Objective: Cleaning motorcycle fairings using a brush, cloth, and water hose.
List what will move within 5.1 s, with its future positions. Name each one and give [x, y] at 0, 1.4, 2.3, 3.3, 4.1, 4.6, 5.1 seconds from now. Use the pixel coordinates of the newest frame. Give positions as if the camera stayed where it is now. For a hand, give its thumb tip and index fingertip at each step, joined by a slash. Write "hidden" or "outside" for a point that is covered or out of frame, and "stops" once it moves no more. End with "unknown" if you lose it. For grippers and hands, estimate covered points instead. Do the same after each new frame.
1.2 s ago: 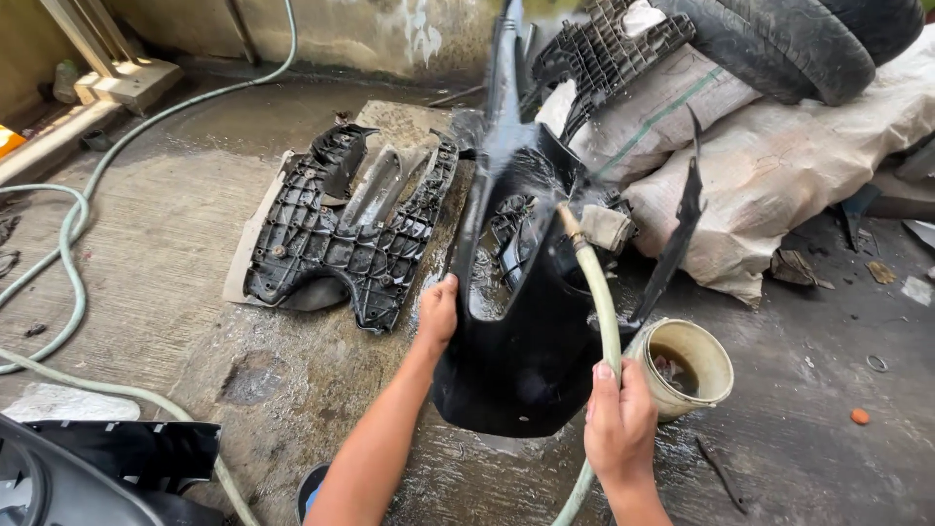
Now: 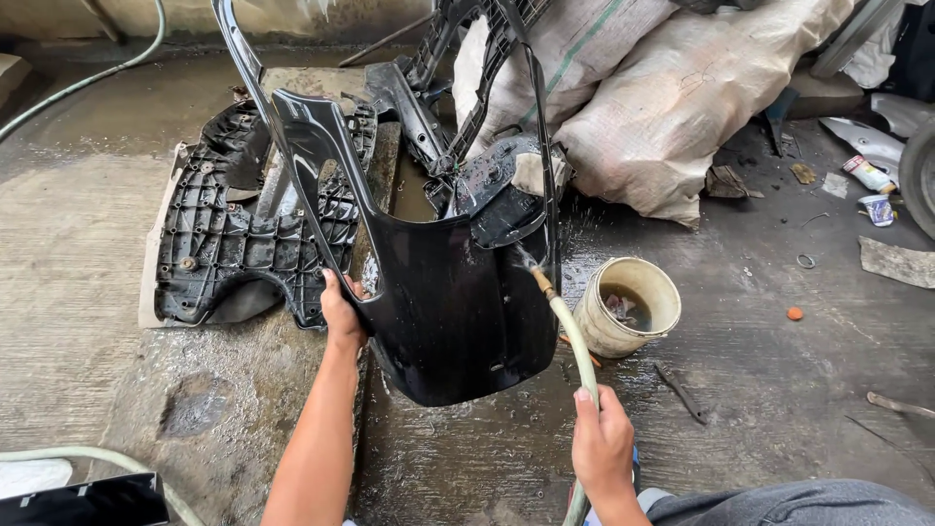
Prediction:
black plastic motorcycle fairing: [446, 307] [454, 335] [449, 334] [475, 345] stops
pale green water hose with brass nozzle: [586, 368] [547, 347] [514, 365] [574, 338] [626, 316] [612, 357] [620, 365]
left hand: [320, 272]/[348, 286] [366, 289]/[376, 316] [376, 291]/[347, 265] [414, 272]/[393, 253] stops
right hand: [584, 395]/[573, 403] [548, 370]/[547, 392] [515, 389]/[521, 407] [572, 356]/[572, 380] [624, 329]/[611, 340] [610, 367]/[601, 383] [617, 373]/[611, 391]

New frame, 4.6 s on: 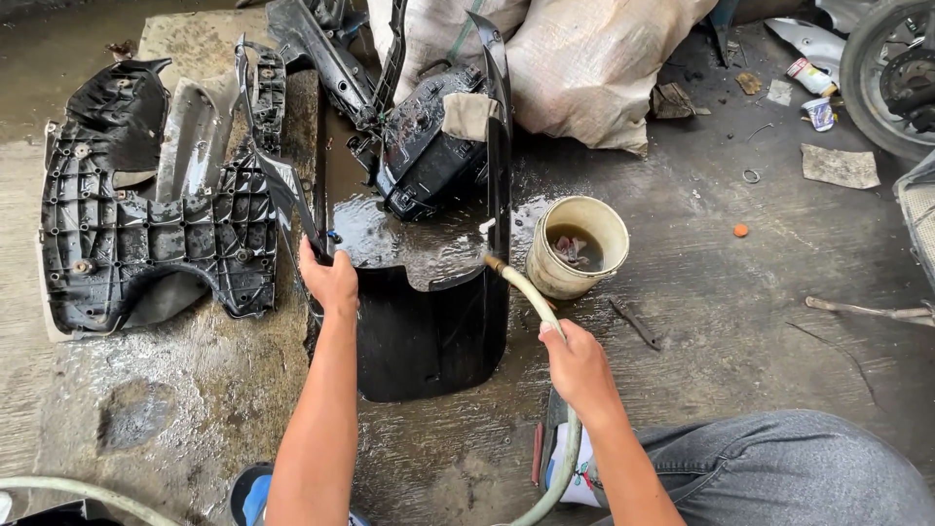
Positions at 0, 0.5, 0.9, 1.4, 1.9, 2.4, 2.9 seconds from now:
pale green water hose with brass nozzle: [549, 319] [560, 324] [557, 350] [533, 357] [565, 263] [561, 171] [549, 96]
right hand: [547, 331]/[542, 347] [557, 333]/[553, 351] [552, 360]/[555, 378] [532, 367]/[532, 385] [565, 273]/[553, 286] [559, 179]/[542, 193] [548, 96]/[529, 116]

